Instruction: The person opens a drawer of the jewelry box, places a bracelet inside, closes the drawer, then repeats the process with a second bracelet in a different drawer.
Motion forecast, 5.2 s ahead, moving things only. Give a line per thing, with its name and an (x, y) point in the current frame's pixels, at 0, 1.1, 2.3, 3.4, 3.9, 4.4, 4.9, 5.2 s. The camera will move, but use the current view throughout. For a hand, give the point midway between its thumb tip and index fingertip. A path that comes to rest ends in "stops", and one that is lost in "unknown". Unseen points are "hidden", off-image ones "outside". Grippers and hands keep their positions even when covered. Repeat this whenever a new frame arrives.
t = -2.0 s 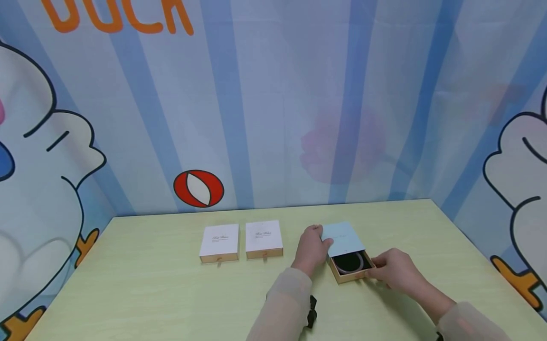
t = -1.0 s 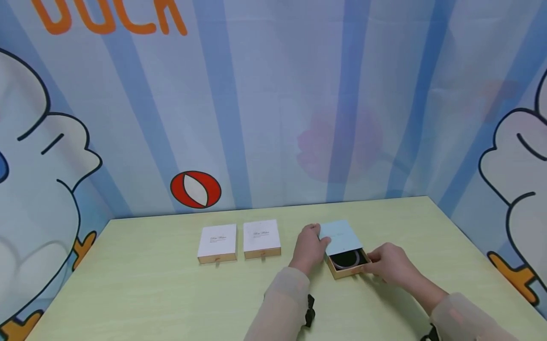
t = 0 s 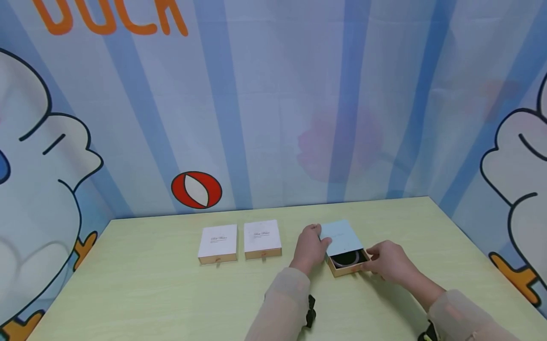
light blue jewelry box: (344, 244) (343, 243) (341, 241) (338, 239) (335, 240) (325, 239) (317, 237) (313, 236)
right hand: (357, 252) (354, 250) (352, 249) (349, 246) (347, 247) (338, 245) (330, 243) (325, 241)

